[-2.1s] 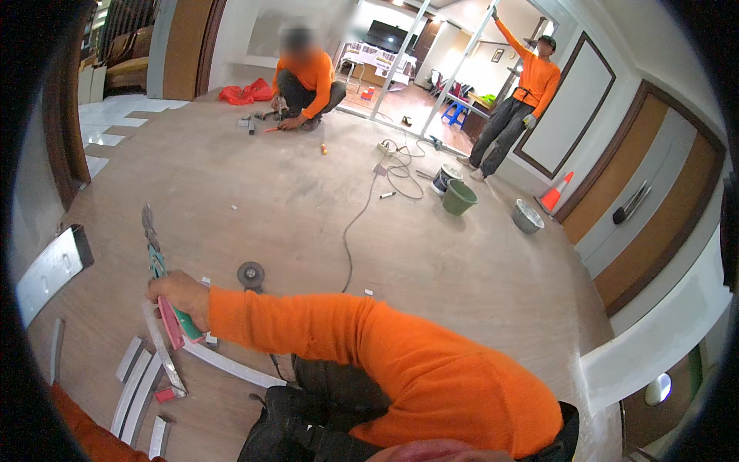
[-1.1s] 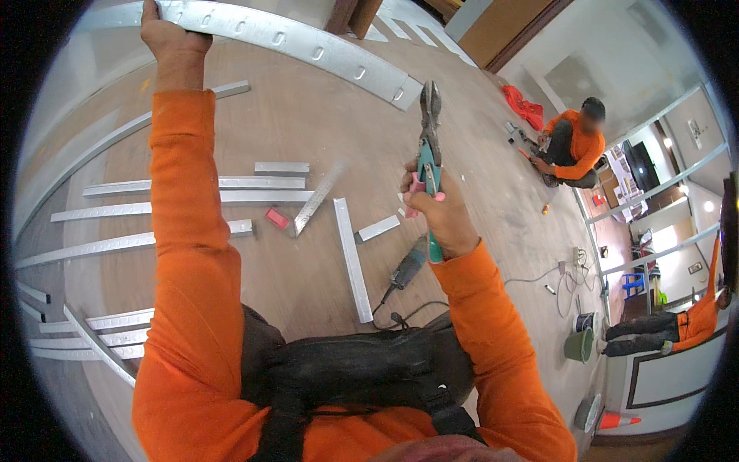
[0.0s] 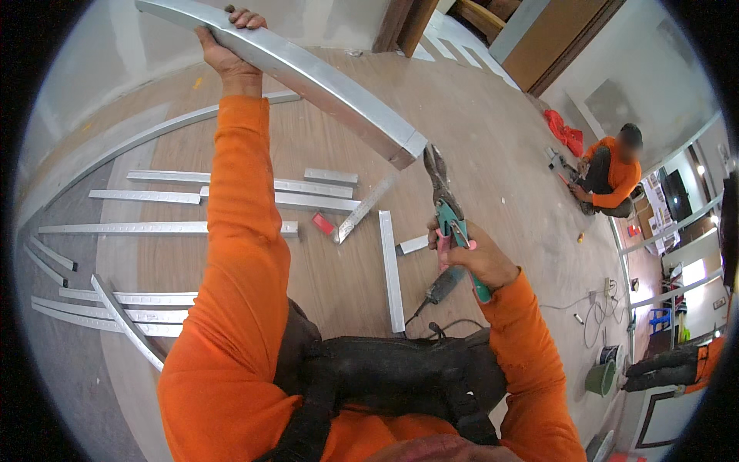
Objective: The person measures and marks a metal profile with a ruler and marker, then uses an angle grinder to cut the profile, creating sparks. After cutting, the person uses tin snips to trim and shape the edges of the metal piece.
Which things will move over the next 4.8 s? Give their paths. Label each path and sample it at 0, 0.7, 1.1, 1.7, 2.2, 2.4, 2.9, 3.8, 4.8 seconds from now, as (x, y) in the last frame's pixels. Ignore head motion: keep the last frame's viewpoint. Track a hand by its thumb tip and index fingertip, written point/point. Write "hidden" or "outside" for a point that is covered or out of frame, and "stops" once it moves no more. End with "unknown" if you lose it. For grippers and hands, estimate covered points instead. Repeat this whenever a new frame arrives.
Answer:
teal and pink tin snips: (450, 219) (432, 232) (429, 229) (415, 234) (435, 225) (424, 227) (427, 209) (446, 206) (442, 209)
long silver metal profile: (277, 58) (285, 80) (298, 90) (376, 130) (355, 113) (327, 105) (295, 73) (328, 76) (333, 93)
left hand: (192, 30)/(225, 15) (156, 18)/outside (156, 12)/outside outside/(499, 12) outside outside outside outside outside
right hand: (444, 254)/(432, 229) (434, 269)/(420, 241) (430, 259)/(427, 246) (420, 255)/(424, 250) (427, 248)/(429, 242) (420, 252)/(426, 240) (422, 240)/(423, 218) (437, 240)/(431, 213) (436, 237)/(435, 225)

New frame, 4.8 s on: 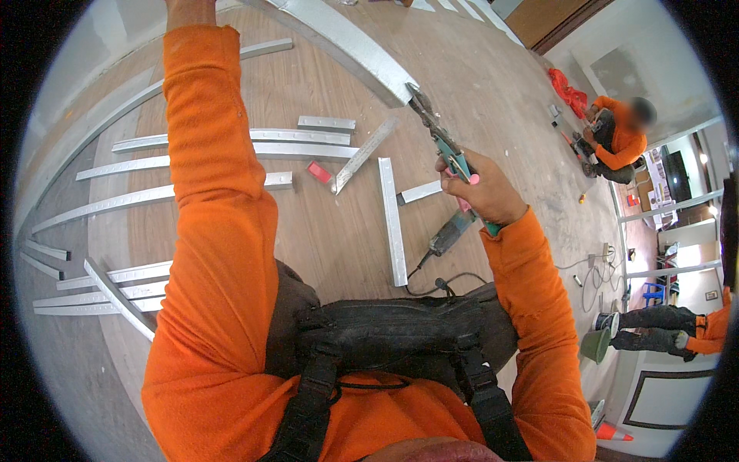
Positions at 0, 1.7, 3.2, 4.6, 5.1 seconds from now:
teal and pink tin snips: (451, 154) (432, 163) (482, 126) (475, 135) (482, 132)
long silver metal profile: (329, 35) (370, 46) hidden (444, 25) (457, 30)
right hand: (445, 184)/(443, 171) (436, 185)/(439, 179) (461, 129)/(452, 140) (456, 149)/(461, 142) (459, 139)/(463, 143)

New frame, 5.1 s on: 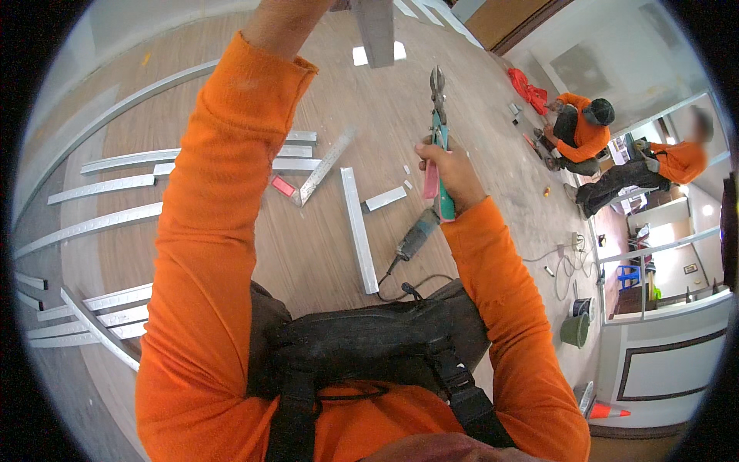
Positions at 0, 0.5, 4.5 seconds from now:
long silver metal profile: (410, 40) (422, 44) outside
right hand: (417, 144)/(421, 147) (406, 138)/(418, 137) (433, 133)/(430, 130)

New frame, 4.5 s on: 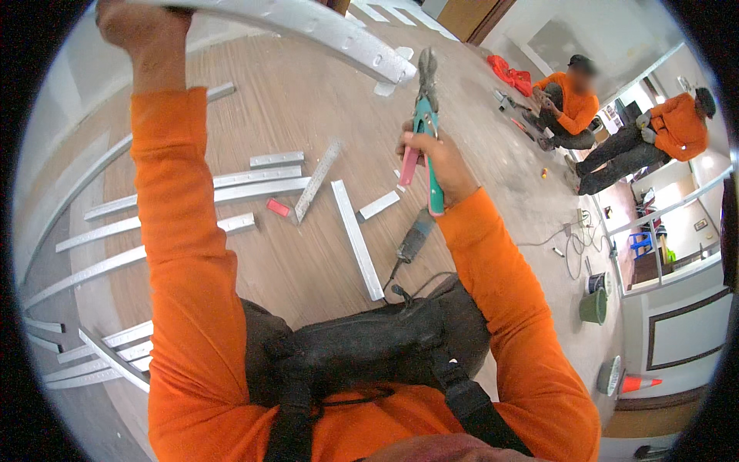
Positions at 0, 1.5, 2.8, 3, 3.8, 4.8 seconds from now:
teal and pink tin snips: (425, 125) (423, 122) (438, 121) (427, 121) (408, 113) (429, 113)
long silver metal profile: (277, 16) (230, 13) (205, 25) (203, 36) (231, 30) (231, 39)
right hand: (407, 134)/(405, 131) (400, 144)/(399, 140) (415, 142)/(434, 121) (406, 147)/(429, 117) (379, 138)/(409, 118) (401, 134)/(424, 125)

